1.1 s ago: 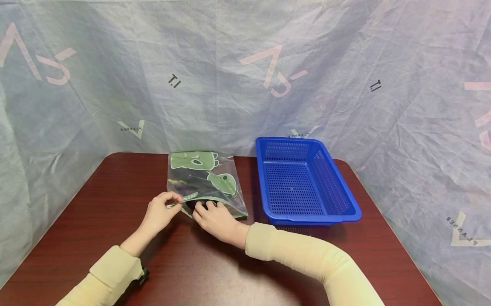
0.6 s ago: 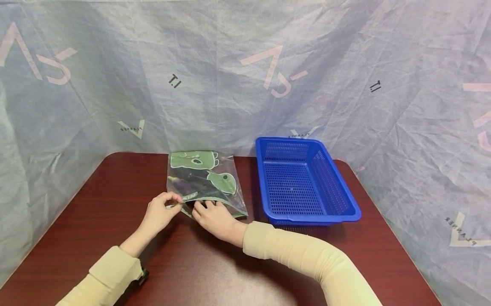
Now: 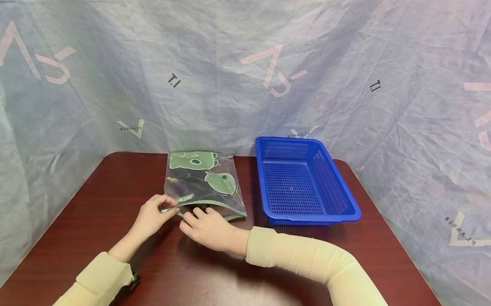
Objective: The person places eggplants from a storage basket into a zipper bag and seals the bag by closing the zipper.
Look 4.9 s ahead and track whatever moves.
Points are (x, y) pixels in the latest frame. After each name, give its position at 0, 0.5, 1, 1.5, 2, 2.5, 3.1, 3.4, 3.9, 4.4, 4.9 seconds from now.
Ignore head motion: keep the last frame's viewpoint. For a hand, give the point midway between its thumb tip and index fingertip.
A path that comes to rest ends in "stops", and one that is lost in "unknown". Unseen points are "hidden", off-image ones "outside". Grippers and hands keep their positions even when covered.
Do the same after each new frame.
left hand: (177, 208) (167, 212) (160, 207) (158, 211) (157, 212) (159, 210) (158, 209) (163, 210) stops
right hand: (188, 225) (176, 221) (165, 212) (162, 211) (163, 210) (169, 209) (177, 210) (176, 211) (179, 211) (187, 211) (194, 212)

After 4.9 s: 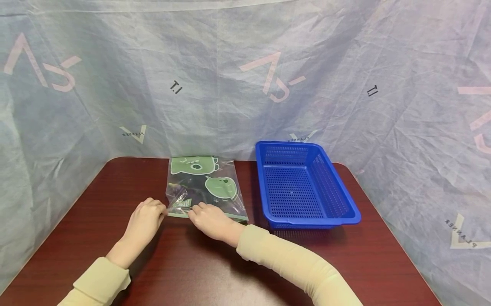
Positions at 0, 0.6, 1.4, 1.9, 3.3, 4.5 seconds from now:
left hand: (164, 215) (160, 214) (178, 217) (177, 217) (173, 213) (168, 220)
right hand: (195, 216) (202, 216) (202, 216) (205, 216) (225, 219) (231, 228)

